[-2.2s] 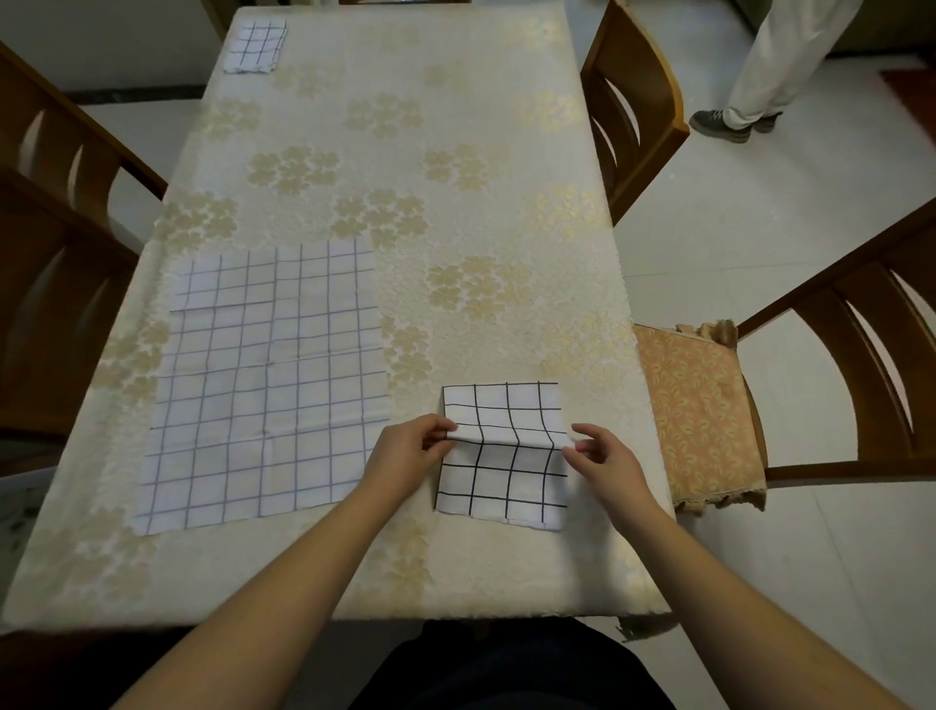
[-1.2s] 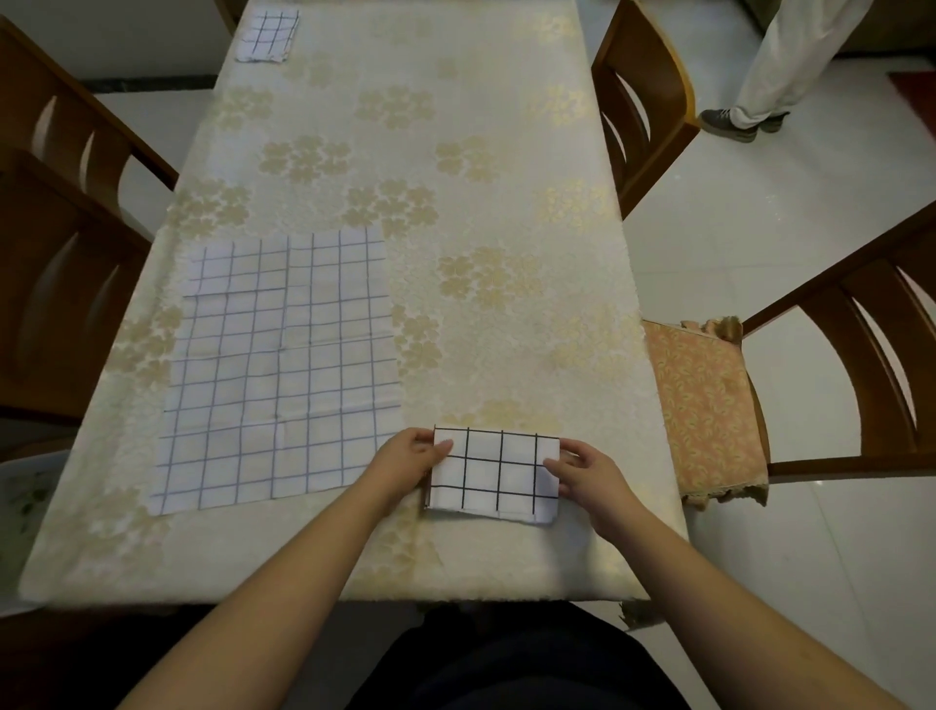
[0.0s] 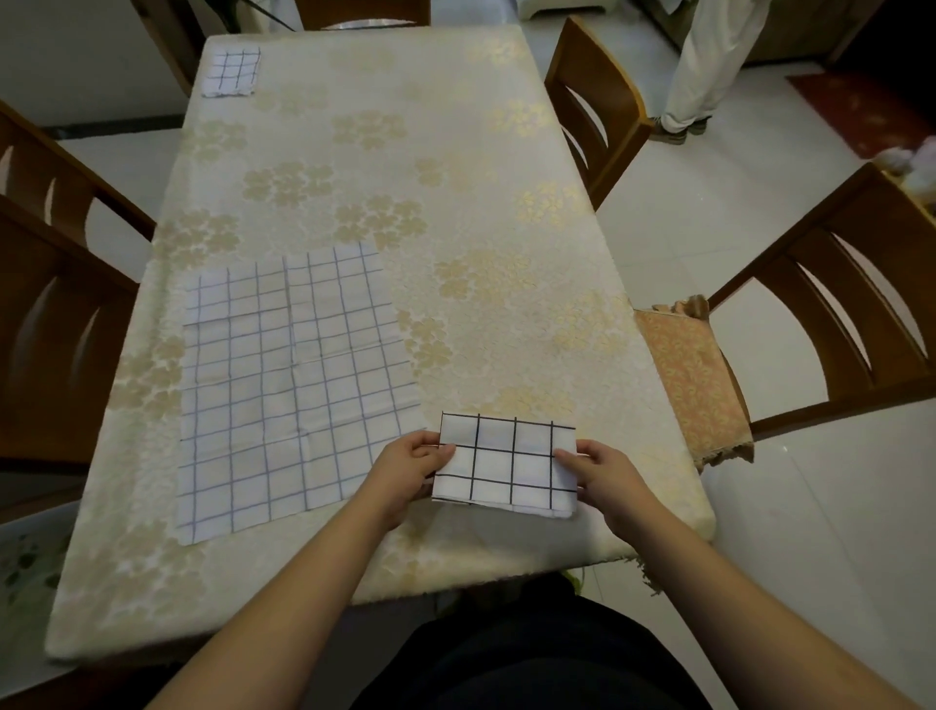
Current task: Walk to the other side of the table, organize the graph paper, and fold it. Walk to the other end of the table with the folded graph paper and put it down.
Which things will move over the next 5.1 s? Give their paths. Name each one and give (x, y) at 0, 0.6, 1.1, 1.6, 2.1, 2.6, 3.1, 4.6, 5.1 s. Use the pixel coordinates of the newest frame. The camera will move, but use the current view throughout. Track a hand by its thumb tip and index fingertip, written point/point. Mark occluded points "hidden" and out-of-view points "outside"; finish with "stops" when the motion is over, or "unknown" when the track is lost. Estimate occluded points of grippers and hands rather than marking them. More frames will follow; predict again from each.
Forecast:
white paper with black grid: (506, 464) (631, 495) (887, 588) outside outside outside outside outside outside
left hand: (456, 448)/(451, 444) (561, 450)/(563, 456) (813, 528)/(810, 515) outside outside outside outside outside outside
right hand: (556, 450)/(552, 450) (693, 493)/(686, 487) outside outside outside outside outside outside outside

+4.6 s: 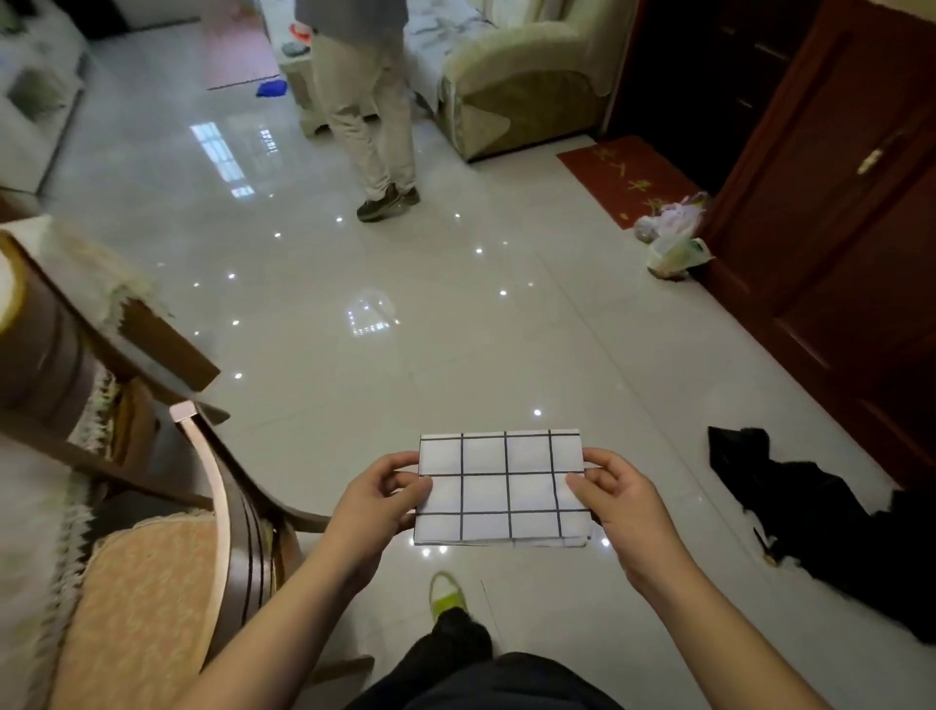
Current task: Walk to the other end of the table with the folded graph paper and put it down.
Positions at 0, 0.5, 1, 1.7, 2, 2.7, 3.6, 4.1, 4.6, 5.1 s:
white paper with black grid: (502, 487) (391, 359) (336, 280) (272, 201) (212, 185) (161, 131) (54, 104) (13, 90) outside outside
left hand: (428, 481)/(428, 459) (331, 363)/(329, 348) (283, 293)/(280, 282) (230, 216)/(223, 212) (169, 198)/(164, 196) (123, 139)/(116, 135) (15, 117)/(6, 113) outside outside outside
right hand: (568, 478)/(570, 455) (440, 341)/(440, 325) (377, 260)/(375, 249) (300, 178)/(297, 175) (243, 164)/(235, 160) (189, 118)/(184, 112) (77, 88)/(71, 81) (38, 77)/(32, 73) (10, 55)/(2, 50) outside

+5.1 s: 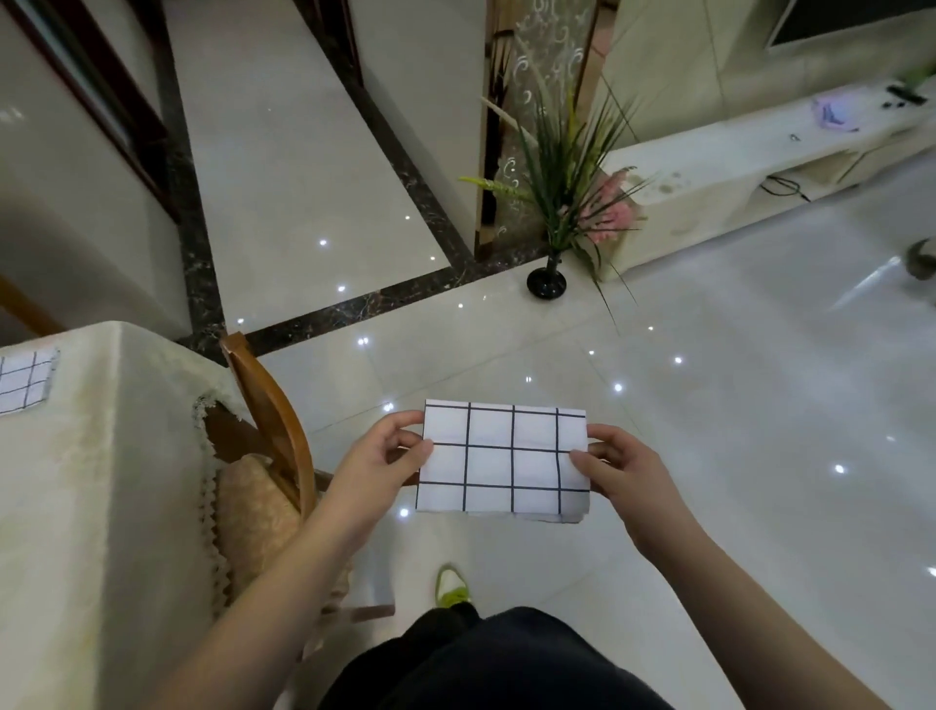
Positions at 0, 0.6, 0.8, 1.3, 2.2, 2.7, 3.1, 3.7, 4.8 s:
white paper with black grid: (505, 460) (496, 295) (485, 260) (385, 221) (198, 160) (109, 141) (9, 188) outside outside
left hand: (431, 441)/(432, 416) (438, 297)/(439, 277) (434, 265)/(428, 245) (340, 231)/(325, 218) (159, 182)/(144, 176) (83, 171)/(66, 174) outside outside (36, 386)/(33, 389)
right hand: (575, 456)/(571, 434) (545, 287)/(539, 274) (528, 248)/(520, 238) (422, 202)/(410, 193) (226, 136)/(216, 132) (124, 118)/(108, 114) (11, 159)/outside outside outside

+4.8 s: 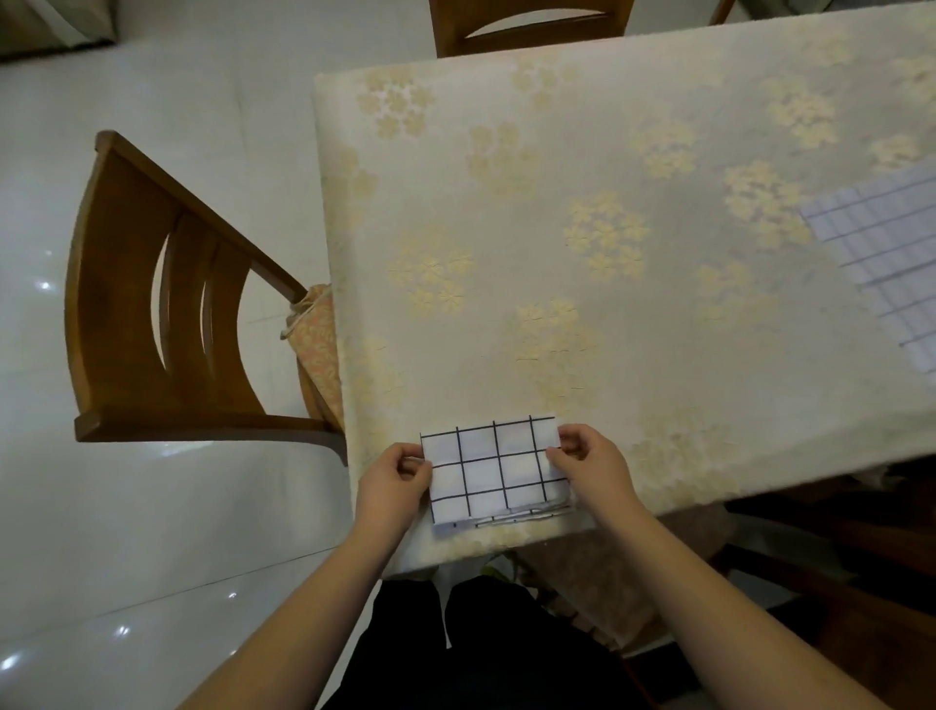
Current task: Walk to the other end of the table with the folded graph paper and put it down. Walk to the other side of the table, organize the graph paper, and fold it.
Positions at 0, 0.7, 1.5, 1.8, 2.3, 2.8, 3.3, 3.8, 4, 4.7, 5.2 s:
left hand: (427, 462)/(428, 456) (452, 463)/(451, 442) (461, 493)/(432, 428) (466, 494)/(437, 423) (437, 502)/(414, 441) (313, 577)/(298, 496) outside/(45, 681) outside outside outside outside
right hand: (550, 447)/(555, 431) (540, 439)/(540, 414) (525, 458)/(555, 406) (518, 467)/(552, 404) (517, 473)/(528, 413) (387, 539)/(414, 498) outside/(133, 625) outside/(5, 601) outside/(26, 537) outside outside

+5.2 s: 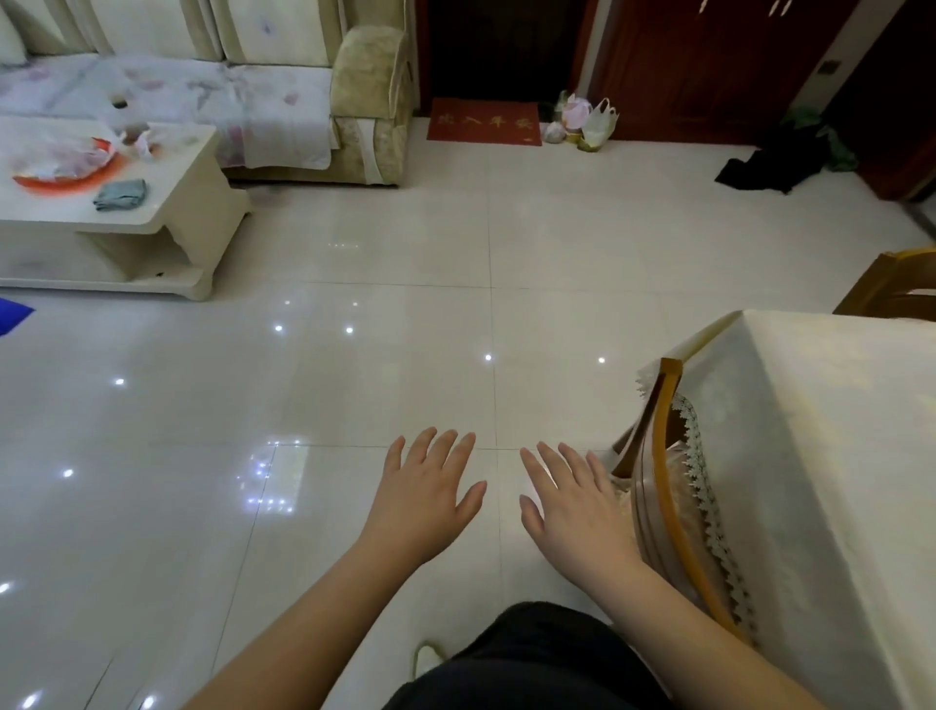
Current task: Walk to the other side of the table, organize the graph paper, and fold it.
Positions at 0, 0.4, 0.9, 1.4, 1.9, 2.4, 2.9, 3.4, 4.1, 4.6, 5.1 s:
left hand: (482, 477)/(470, 428) (524, 359)/(518, 329) (538, 235)/(535, 230) (551, 171)/(557, 171) (656, 149)/(661, 157) (715, 124)/(719, 132) (735, 81)/(741, 92) (815, 86)/(816, 100) (897, 71)/(899, 84) outside outside
right hand: (527, 501)/(534, 469) (556, 360)/(553, 341) (562, 265)/(569, 267) (572, 196)/(581, 210) (678, 157)/(686, 171) (737, 139)/(750, 145) (750, 99)/(758, 117) (821, 110)/(824, 126) (903, 95)/(905, 110) outside outside

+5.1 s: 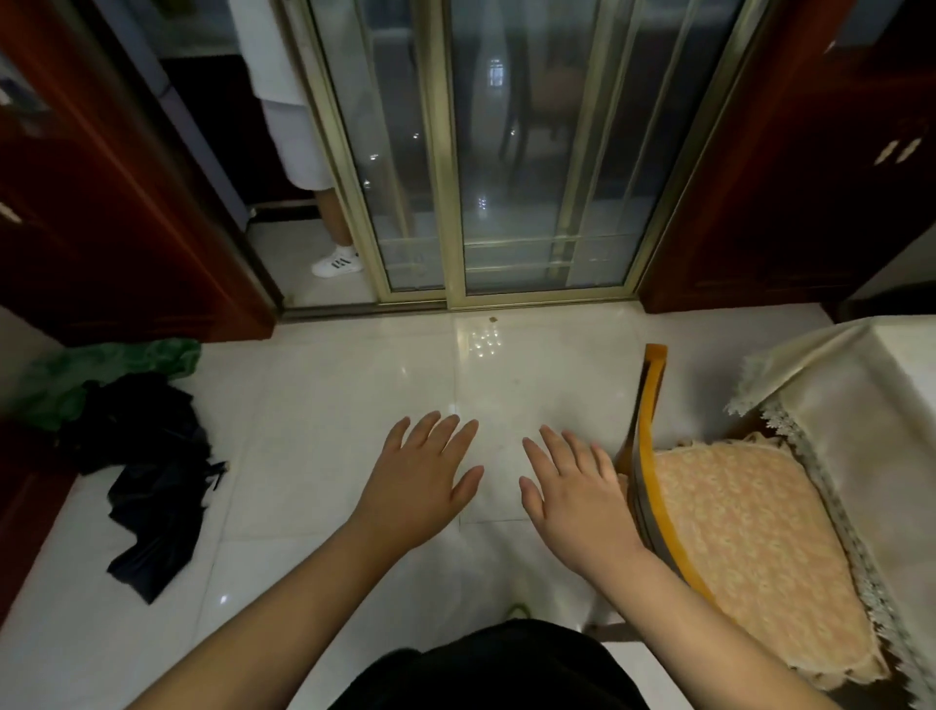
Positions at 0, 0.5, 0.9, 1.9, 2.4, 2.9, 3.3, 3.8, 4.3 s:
left hand: (483, 462)/(469, 426) (499, 328)/(503, 311) (495, 253)/(509, 244) (682, 171)/(706, 165) (743, 147)/(767, 151) (858, 170)/(883, 176) outside outside outside
right hand: (530, 478)/(537, 457) (532, 350)/(545, 348) (526, 280)/(545, 283) (700, 197)/(719, 208) (759, 166)/(782, 178) (867, 191)/(888, 208) outside outside outside

